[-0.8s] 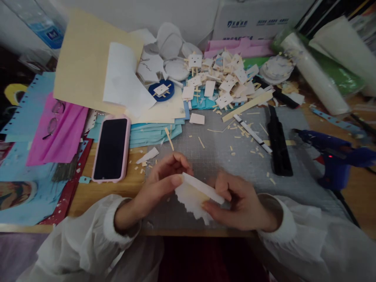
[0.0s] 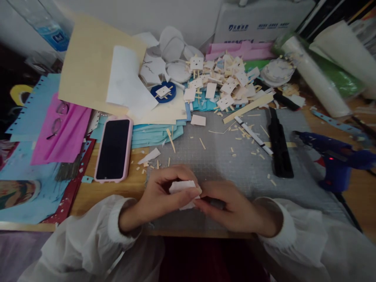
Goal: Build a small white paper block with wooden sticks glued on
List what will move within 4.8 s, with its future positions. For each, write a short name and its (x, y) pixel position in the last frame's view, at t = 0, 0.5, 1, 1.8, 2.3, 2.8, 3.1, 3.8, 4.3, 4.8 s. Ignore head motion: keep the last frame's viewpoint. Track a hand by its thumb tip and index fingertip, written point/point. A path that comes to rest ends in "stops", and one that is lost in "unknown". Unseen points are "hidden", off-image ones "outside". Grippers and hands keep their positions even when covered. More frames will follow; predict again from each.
white paper piece with torn edge: (184, 191) (182, 191) (184, 193) (209, 195) (201, 184) (200, 174) stops
blue hot glue gun: (336, 155) (336, 155) (336, 155) (336, 155) (336, 155) (336, 155) (339, 156) (263, 151) (239, 160) (237, 162)
left hand: (201, 192)/(200, 194) (199, 191)/(197, 194) (199, 195)/(197, 196) (199, 189)/(197, 186) (193, 177)/(196, 174) (192, 173)/(197, 172) (193, 176)/(196, 176) (188, 175)/(195, 173) stops
right hand: (196, 204)/(197, 209) (195, 204)/(196, 210) (195, 204)/(195, 209) (226, 162)/(222, 177) (259, 171)/(255, 174) (326, 176)/(345, 173) (316, 163)/(330, 161) (248, 155)/(255, 151) (236, 161)/(237, 154) (236, 162)/(236, 155)

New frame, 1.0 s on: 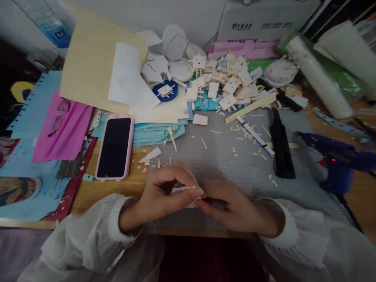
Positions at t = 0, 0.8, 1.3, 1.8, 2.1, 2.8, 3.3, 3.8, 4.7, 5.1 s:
white paper piece with torn edge: (186, 192) (211, 194) (203, 183) (201, 174) stops
blue hot glue gun: (338, 156) (338, 156) (338, 156) (338, 156) (343, 158) (265, 151) (241, 160) (239, 162) (242, 168) (289, 159)
left hand: (202, 194)/(199, 195) (201, 188)/(199, 185) (194, 176)/(198, 174) (194, 172)/(199, 171) (194, 175)/(198, 176) (189, 174)/(196, 173) (189, 175)/(197, 170) (190, 175)/(197, 171) (190, 173)/(196, 171) (191, 171)/(196, 166)
right hand: (197, 203)/(197, 208) (228, 161)/(225, 177) (263, 171)/(258, 173) (328, 177)/(348, 174) (318, 164)/(333, 162) (250, 155)/(258, 151) (238, 161)/(239, 154) (238, 162)/(237, 155) (245, 168)/(243, 162) (269, 161)/(276, 156)

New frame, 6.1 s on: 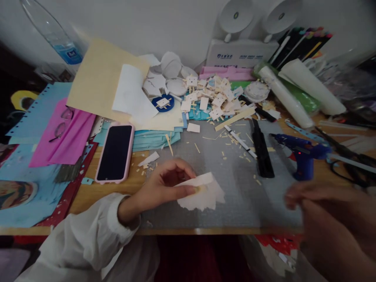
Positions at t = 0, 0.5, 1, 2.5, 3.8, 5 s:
white paper piece with torn edge: (201, 193) (199, 190) (197, 192) (193, 185) (201, 187) (200, 185)
left hand: (196, 191)/(191, 180) (191, 184)/(194, 174) (195, 183)/(189, 190) (194, 186)/(200, 185) (197, 182)/(200, 185) (197, 183)/(196, 185)
right hand: (287, 195)/(282, 192) (210, 172)/(215, 185) (212, 179)/(211, 192) (205, 185)/(202, 185) (210, 182)/(210, 182) (203, 179)/(204, 181)

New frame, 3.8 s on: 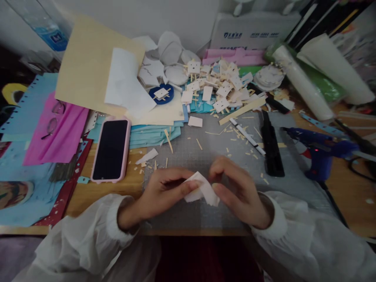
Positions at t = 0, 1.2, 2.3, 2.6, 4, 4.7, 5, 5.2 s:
white paper piece with torn edge: (202, 190) (201, 187) (199, 173) (196, 174) (199, 171) (199, 170) (200, 175) (198, 173)
blue hot glue gun: (320, 147) (320, 147) (320, 147) (320, 147) (320, 147) (326, 144) outside (339, 143)
left hand: (198, 185)/(202, 187) (198, 186)/(197, 188) (194, 178)/(189, 188) (199, 186)/(199, 190) (192, 176)/(186, 181) (190, 175)/(190, 174) (188, 168)/(190, 167) (188, 165)/(187, 166)
right hand: (212, 185)/(213, 185) (205, 181)/(206, 183) (203, 190)/(196, 186) (205, 191)/(199, 195) (287, 183)/(282, 194) (305, 150)/(313, 144) (324, 140)/(335, 139) (268, 145)/(295, 145)

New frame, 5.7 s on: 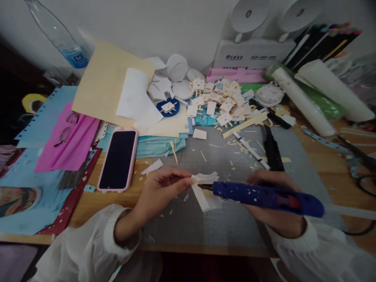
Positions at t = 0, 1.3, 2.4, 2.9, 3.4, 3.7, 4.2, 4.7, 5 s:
white paper piece with torn edge: (206, 192) (208, 193) (205, 178) (204, 179) (206, 187) (207, 190) (207, 196) (209, 200) (210, 204)
blue hot glue gun: (270, 198) (270, 198) (291, 174) (354, 176) (348, 176) stops
left hand: (192, 180)/(192, 178) (191, 181)/(191, 177) (188, 175)/(188, 171) (191, 179)/(188, 172) (195, 186)/(195, 181) (199, 190)/(197, 182) (202, 195)/(198, 196) (202, 196)/(199, 201) (203, 198)/(200, 204)
right hand: (240, 188)/(249, 184) (243, 187)/(251, 181) (247, 173)/(263, 167) (327, 177)/(345, 167) (328, 255)/(318, 241) (206, 186)/(207, 178) (206, 192)/(207, 193) (205, 193)/(208, 195) (206, 194)/(208, 198)

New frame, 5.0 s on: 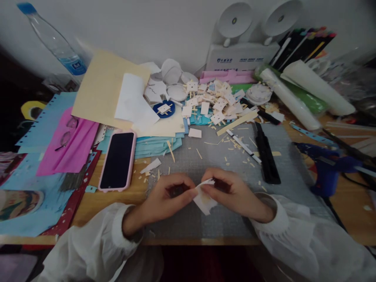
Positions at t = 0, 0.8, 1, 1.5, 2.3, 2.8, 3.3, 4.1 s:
white paper piece with torn edge: (205, 196) (191, 179) (191, 181) (188, 182) (184, 177) (185, 177) (190, 188) (200, 181)
left hand: (198, 191)/(196, 197) (197, 189)/(193, 191) (199, 191)/(194, 192) (198, 190)/(192, 195) (198, 186)/(198, 193) (199, 187)/(197, 190) (205, 203)/(200, 205) (198, 182)/(194, 182)
right hand: (201, 187)/(203, 191) (201, 187)/(201, 186) (201, 187)/(204, 194) (201, 190)/(207, 193) (203, 191)/(197, 187) (206, 194)/(193, 187) (199, 191)/(202, 189) (205, 181)/(207, 180)

